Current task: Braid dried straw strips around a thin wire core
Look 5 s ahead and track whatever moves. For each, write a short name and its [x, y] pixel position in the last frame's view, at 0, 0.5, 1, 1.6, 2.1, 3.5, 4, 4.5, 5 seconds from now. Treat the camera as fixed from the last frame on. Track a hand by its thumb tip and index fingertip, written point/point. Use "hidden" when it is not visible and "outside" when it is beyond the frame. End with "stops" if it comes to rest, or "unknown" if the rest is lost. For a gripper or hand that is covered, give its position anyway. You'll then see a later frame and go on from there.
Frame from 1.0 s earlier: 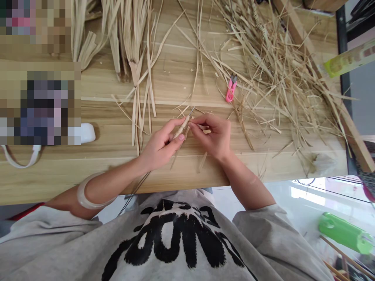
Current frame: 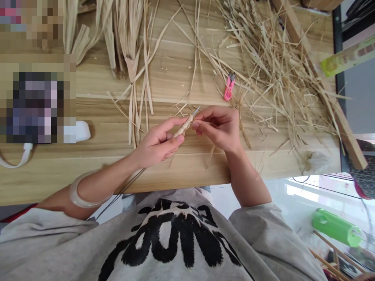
straw braid on thin wire core: [181, 130] [180, 130] [180, 129] [181, 130] [181, 128] [177, 127] [174, 125] stops
left hand: [187, 140]/[191, 121] [187, 139]/[189, 122] [190, 139]/[188, 124] [187, 136]/[190, 121] [183, 129]/[195, 122] [183, 126]/[183, 120] [180, 121]/[180, 116] [176, 115]/[178, 113] [179, 118]/[179, 114]
right hand: [189, 125]/[193, 125] [187, 123]/[191, 126] [186, 123]/[190, 129] [189, 120]/[193, 128] [191, 118]/[191, 122] [186, 122]/[185, 125] [201, 117]/[192, 116] [204, 108]/[198, 107] [205, 104]/[204, 106]

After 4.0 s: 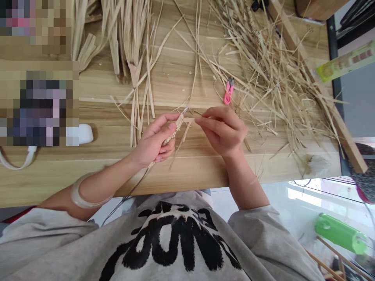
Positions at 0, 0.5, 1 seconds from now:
right hand: [201, 121]/[193, 120] [204, 112]/[199, 111] [206, 109]/[204, 110]

